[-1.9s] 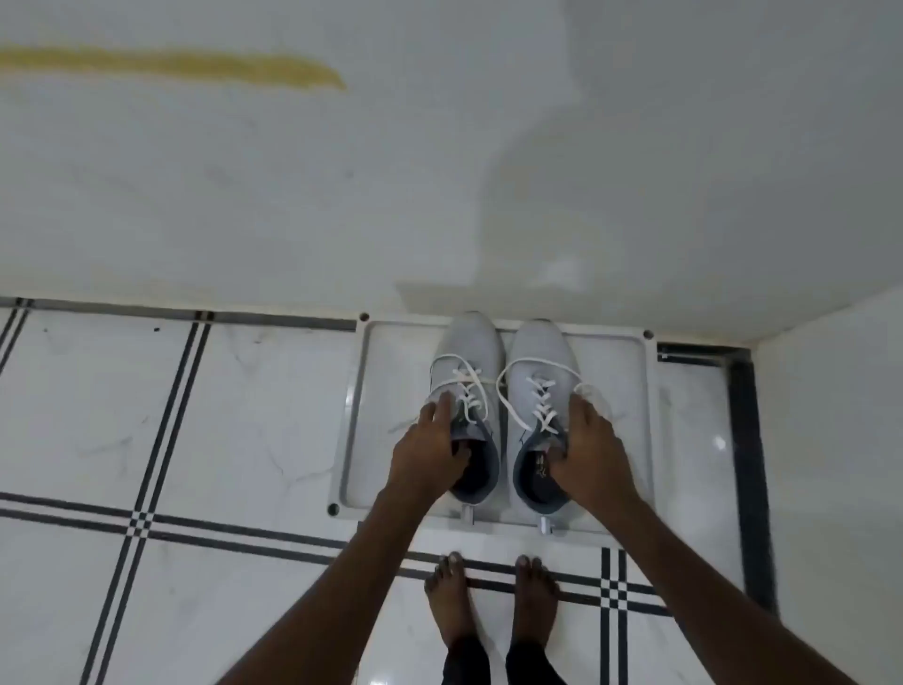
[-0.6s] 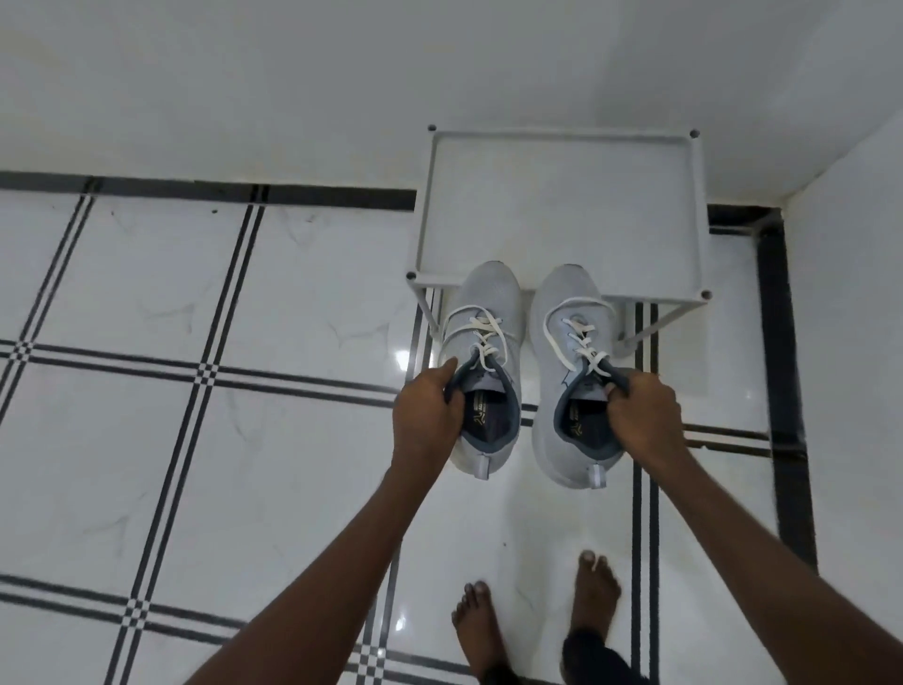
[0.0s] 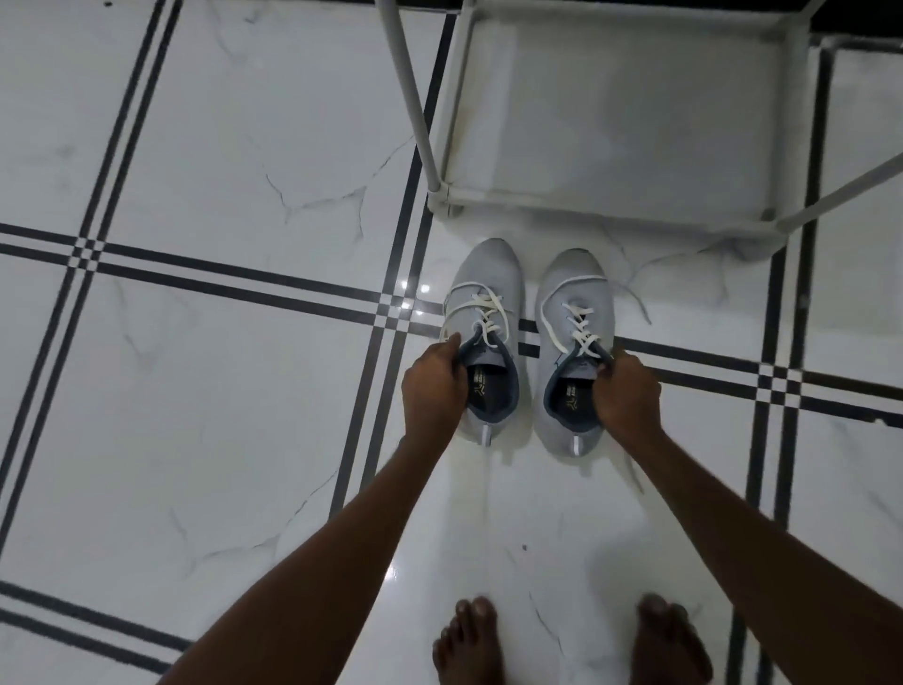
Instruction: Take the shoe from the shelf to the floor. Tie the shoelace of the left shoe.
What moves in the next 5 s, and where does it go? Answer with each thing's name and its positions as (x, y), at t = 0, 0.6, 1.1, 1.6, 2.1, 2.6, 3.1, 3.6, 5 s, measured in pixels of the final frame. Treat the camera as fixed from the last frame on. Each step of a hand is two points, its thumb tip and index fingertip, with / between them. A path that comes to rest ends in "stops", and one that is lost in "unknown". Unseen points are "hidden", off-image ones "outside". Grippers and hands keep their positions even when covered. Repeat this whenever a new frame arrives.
grey sneaker with white laces: (485, 339) (452, 335) (451, 338) stops
left hand: (455, 361)/(457, 334) (438, 349)/(429, 333) (411, 355)/(401, 350) (429, 340)/(420, 346) (401, 332)/(381, 339) (427, 299)/(429, 299) (452, 288)/(451, 311) (438, 290)/(436, 287) (398, 357)/(394, 367)
right hand: (613, 371)/(611, 375) (515, 338)/(515, 308) (500, 344)/(524, 341) (477, 338)/(486, 356) (511, 314)/(516, 324) (482, 290)/(473, 288) (465, 281)/(454, 296) (445, 300)/(436, 296) (504, 333)/(505, 345)

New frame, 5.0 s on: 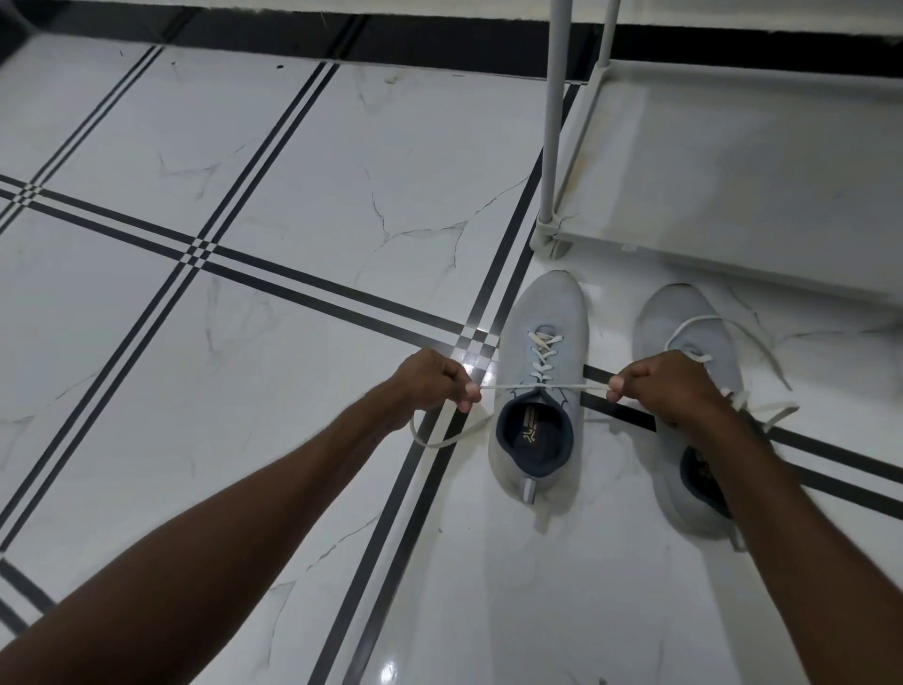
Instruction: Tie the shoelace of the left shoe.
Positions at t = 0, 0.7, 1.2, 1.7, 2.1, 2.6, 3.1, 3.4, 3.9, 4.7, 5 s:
left hand: (477, 391)/(470, 401) (487, 328)/(494, 340) (520, 349)/(538, 341) (536, 345)/(542, 352) (548, 332)/(559, 343) (553, 358)/(554, 356) (501, 350)/(497, 356) (494, 361)/(486, 365) (507, 344)/(509, 335) (526, 390)/(506, 388) (513, 398)/(505, 390)
right hand: (610, 382)/(609, 397) (599, 343)/(591, 363) (568, 360)/(542, 350) (544, 343)/(540, 330) (557, 348)/(553, 339) (572, 354)/(553, 357) (603, 373)/(609, 384) (612, 394)/(614, 402) (601, 406)/(599, 369) (531, 384)/(551, 399) (543, 392)/(556, 396)

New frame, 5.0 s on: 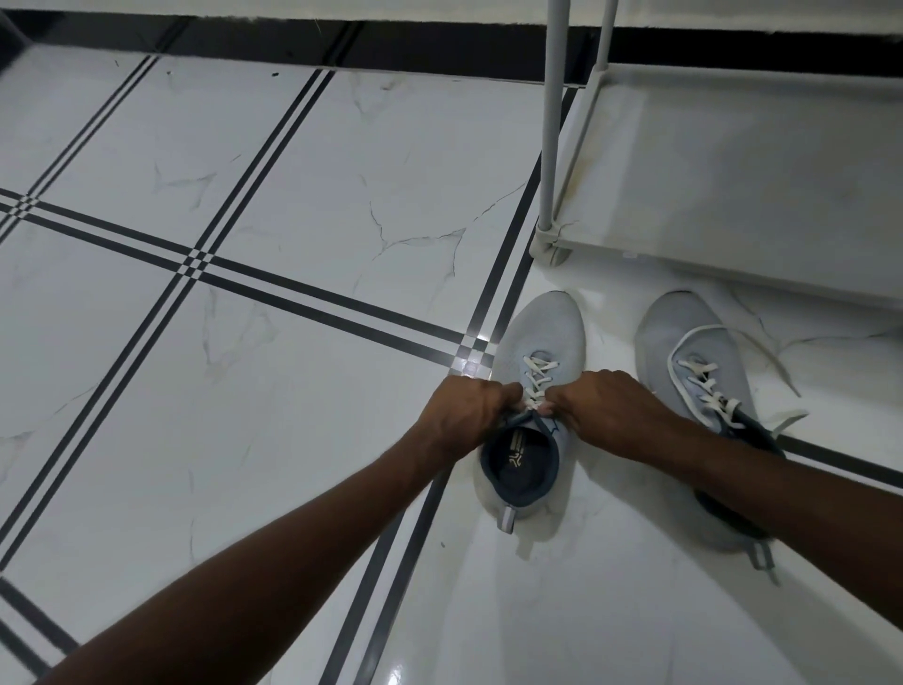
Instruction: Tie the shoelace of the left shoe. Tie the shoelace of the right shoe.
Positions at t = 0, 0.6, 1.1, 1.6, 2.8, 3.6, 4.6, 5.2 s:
grey sneaker with white laces: (710, 412) (725, 422) (716, 419) (703, 416) (721, 425) (724, 423) (711, 420) (714, 429)
left hand: (515, 409)/(507, 401) (671, 372)/(657, 357) (650, 397)/(656, 403) (622, 379)/(617, 383) (766, 359)/(765, 364) (733, 349)/(756, 327) (687, 396)/(682, 400) (665, 415)/(655, 438)
right hand: (545, 404)/(558, 407) (761, 410)/(750, 399) (769, 440)/(806, 467) (815, 446)/(839, 470) (777, 345)/(774, 328) (751, 380)/(734, 368) (751, 407)/(752, 419) (756, 435)/(801, 461)

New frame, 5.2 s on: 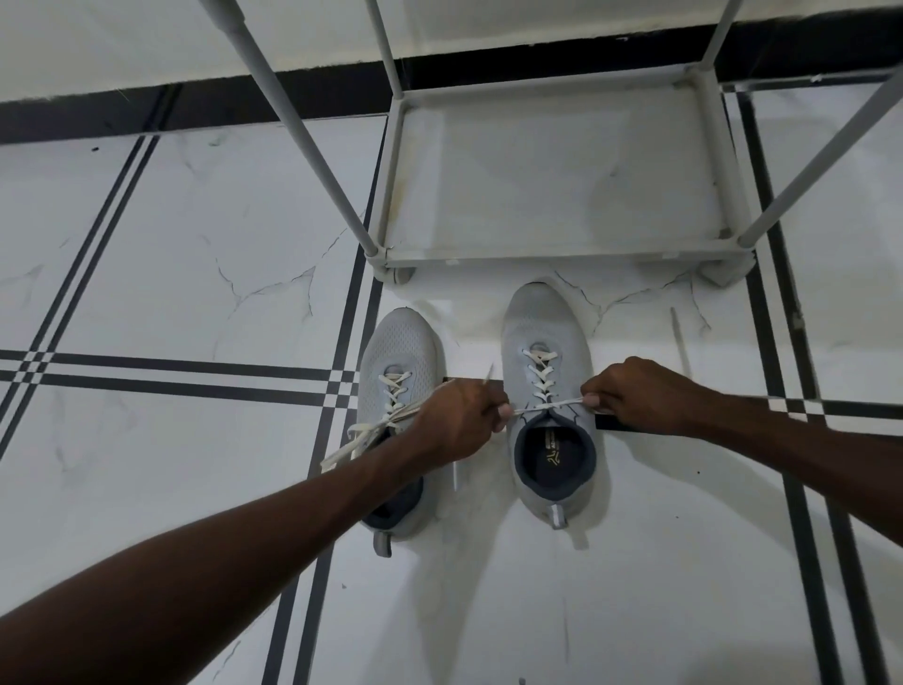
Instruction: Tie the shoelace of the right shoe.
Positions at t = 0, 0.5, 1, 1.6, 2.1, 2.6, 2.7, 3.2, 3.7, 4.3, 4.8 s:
left hand: (504, 401)/(496, 425) (482, 344)/(471, 367) (501, 364)/(510, 372) (545, 330)/(549, 331) (546, 366)/(558, 365) (555, 372)/(563, 374) (549, 370)/(558, 373) (554, 380)/(549, 376) (526, 390)/(512, 388) (480, 423)/(484, 435) (472, 433)/(476, 449)
right hand: (585, 396)/(618, 410) (591, 374)/(619, 395) (599, 360)/(593, 370) (575, 376)/(549, 352) (557, 376)/(549, 348) (556, 382)/(558, 356) (567, 383)/(571, 369) (575, 377)/(555, 378) (589, 388)/(595, 385) (651, 406)/(625, 401) (640, 398)/(624, 398)

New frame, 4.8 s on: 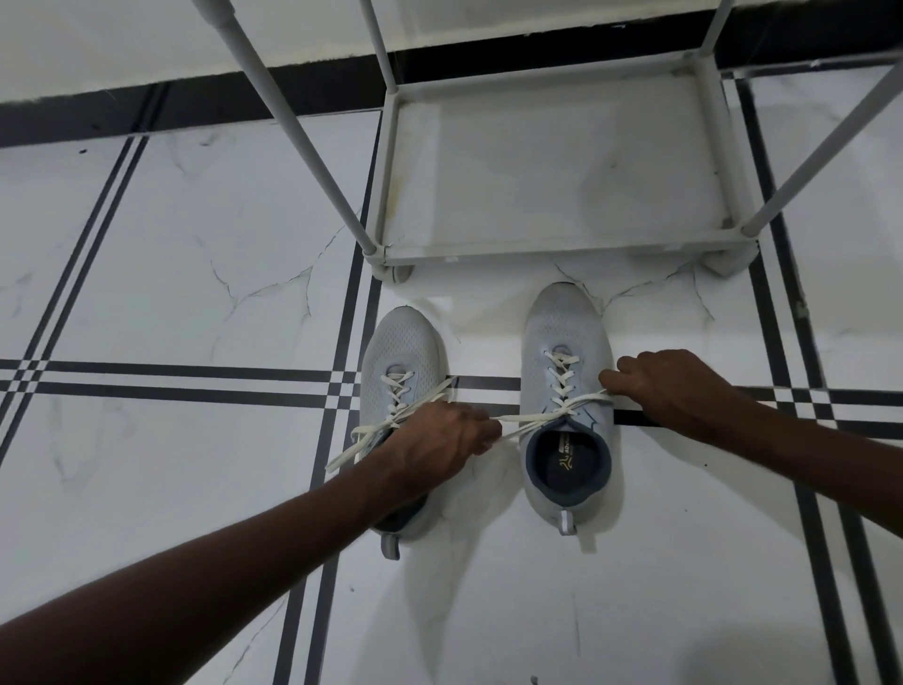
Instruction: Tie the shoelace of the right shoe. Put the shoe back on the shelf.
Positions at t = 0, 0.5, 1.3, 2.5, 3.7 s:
grey sneaker with white laces: (401, 419) (401, 419) (401, 419) (446, 404) hidden
grey sneaker with white laces: (566, 404) (563, 406) (568, 408) (540, 395) hidden
left hand: (476, 433)/(480, 449) (546, 446)/(541, 411) (529, 417)/(521, 420) (420, 468)/(419, 434) unknown
right hand: (645, 393)/(629, 393) (587, 404)/(581, 397) (593, 412)/(599, 411) (562, 438)/(579, 438) unknown

